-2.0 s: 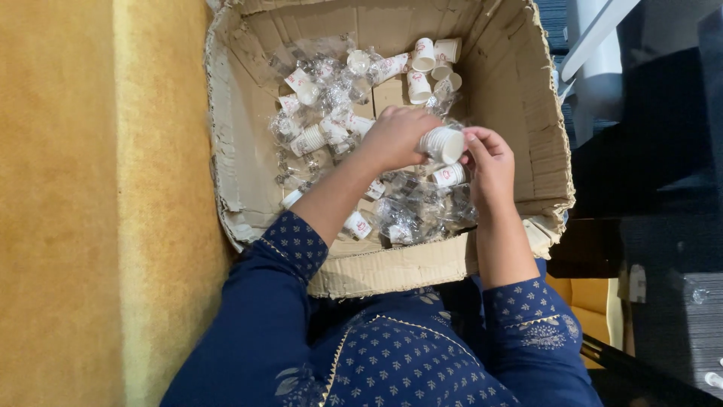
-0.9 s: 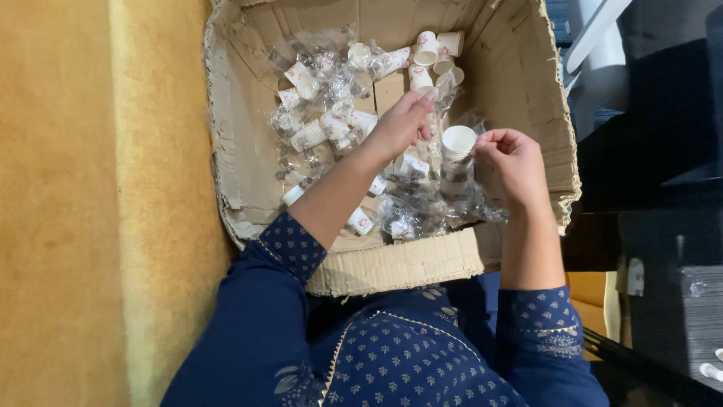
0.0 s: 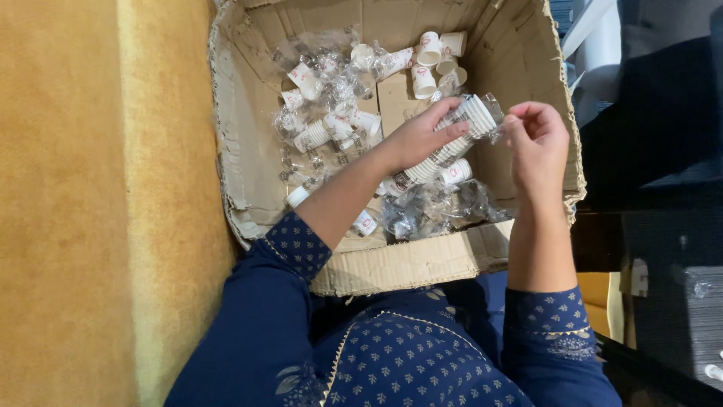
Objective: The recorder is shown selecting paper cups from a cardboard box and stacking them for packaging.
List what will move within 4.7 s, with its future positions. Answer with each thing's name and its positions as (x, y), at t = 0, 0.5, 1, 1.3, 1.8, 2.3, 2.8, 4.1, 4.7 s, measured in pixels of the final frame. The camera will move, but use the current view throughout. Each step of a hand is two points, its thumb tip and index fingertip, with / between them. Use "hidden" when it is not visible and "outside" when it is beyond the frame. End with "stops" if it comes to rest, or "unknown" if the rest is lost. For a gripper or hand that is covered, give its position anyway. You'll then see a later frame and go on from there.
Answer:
stack of paper cups in a clear plastic sleeve: (447, 142) (461, 139) (546, 101) (542, 105) (539, 111) (536, 110) (472, 140) (472, 145) (494, 135)
left hand: (465, 129)/(462, 105) (457, 101)/(469, 97) (455, 114)/(455, 118) (461, 122)/(461, 123) (459, 127)/(461, 133) (446, 95)/(433, 90) (479, 177)/(480, 128) (474, 164)/(475, 123) (472, 159)/(472, 123)
right hand: (510, 117)/(514, 111) (494, 121)/(496, 122) (621, 97)/(605, 93) (617, 101)/(602, 96) (611, 106)/(597, 105) (608, 105)/(595, 106) (506, 134)/(505, 130) (503, 161)/(501, 146) (556, 137)/(553, 132)

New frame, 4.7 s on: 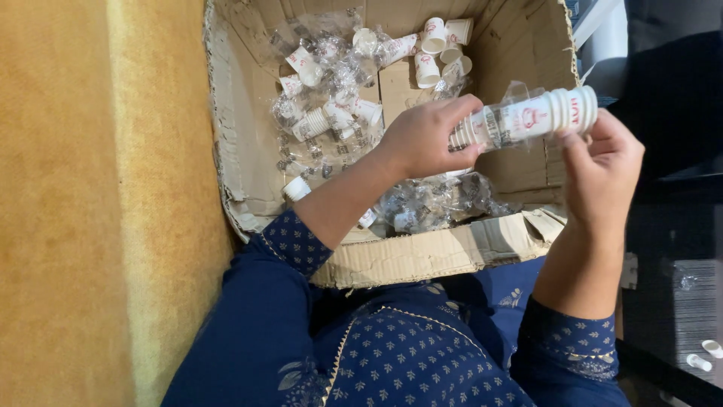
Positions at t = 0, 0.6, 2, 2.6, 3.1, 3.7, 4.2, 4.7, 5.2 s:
stack of paper cups in a clear plastic sleeve: (497, 125) (464, 119) (485, 135) (475, 141) (448, 174) (542, 165) outside outside outside
left hand: (474, 151)/(475, 112) (467, 139)/(465, 99) (467, 122)/(463, 77) (482, 164)/(494, 121) (471, 131)/(475, 127) (477, 163)/(490, 147) (627, 292)/(674, 259) outside outside
right hand: (562, 127)/(559, 122) (497, 131)/(510, 117) (521, 124)/(527, 123) (534, 108)/(568, 101) (495, 142)/(515, 114) (513, 194)/(533, 167) (694, 350)/outside outside outside

